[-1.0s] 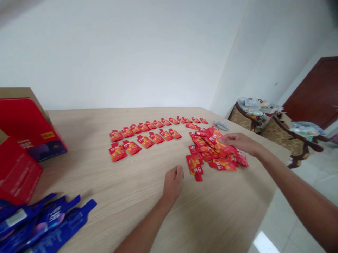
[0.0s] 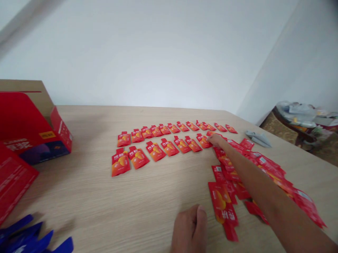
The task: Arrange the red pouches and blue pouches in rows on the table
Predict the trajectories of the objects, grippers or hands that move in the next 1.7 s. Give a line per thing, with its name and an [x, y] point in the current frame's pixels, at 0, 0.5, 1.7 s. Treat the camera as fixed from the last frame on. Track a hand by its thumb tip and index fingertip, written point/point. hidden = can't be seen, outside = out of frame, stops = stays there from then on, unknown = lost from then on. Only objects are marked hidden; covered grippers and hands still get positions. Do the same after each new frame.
red pouch: [219, 196] [219, 196] [227, 198]
right hand: [206, 140]/[208, 142] [215, 145]/[214, 144] [231, 196]/[225, 173]

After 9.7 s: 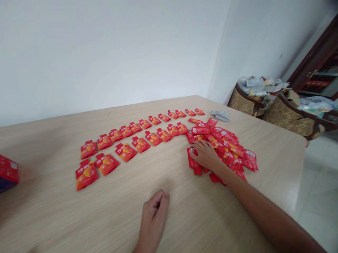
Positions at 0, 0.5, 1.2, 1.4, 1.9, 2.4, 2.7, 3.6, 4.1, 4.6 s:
red pouch: [218, 178] [218, 178] [218, 178] [218, 178] [218, 178] [218, 178] [218, 178] [221, 146] [223, 122] [198, 128]
right hand: [192, 152]/[191, 146] [189, 147]/[191, 138] [195, 144]/[197, 138] [196, 143]/[200, 138] [200, 141]/[204, 137] [201, 136]/[203, 137] [220, 156]/[222, 148] unknown

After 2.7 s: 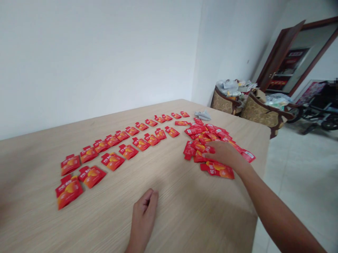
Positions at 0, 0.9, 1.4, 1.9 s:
red pouch: [219, 170] [204, 137] [196, 119] [183, 129]
left hand: [156, 191]/[150, 206] [157, 198]/[152, 211] [155, 196]/[151, 211] [155, 192]/[150, 211]

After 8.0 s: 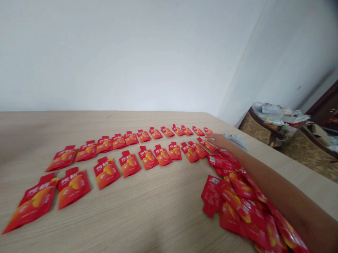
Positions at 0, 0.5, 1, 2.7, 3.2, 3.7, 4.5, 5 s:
red pouch: [220, 162] [220, 162] [218, 158] outside outside stops
red pouch: [212, 193] [212, 193] [212, 193] [212, 193] [212, 193] [217, 192] [170, 222] outside
right hand: [207, 139]/[206, 138] [215, 162]/[214, 158] [219, 162]/[216, 158] outside outside [216, 200]/[220, 182] unknown

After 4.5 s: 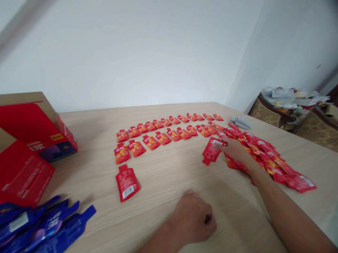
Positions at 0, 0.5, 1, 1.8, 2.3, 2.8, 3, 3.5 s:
red pouch: [195, 161] [171, 168] [149, 171] [146, 171] stops
red pouch: hidden hidden hidden [232, 157] [235, 153] [239, 156] [240, 150] [161, 170]
left hand: [211, 221]/[205, 224] [220, 228]/[212, 226] outside/[225, 243] [228, 248]/[214, 244] [223, 244]/[215, 242] [222, 246]/[214, 242] [223, 246]/[214, 241] outside/[217, 243]

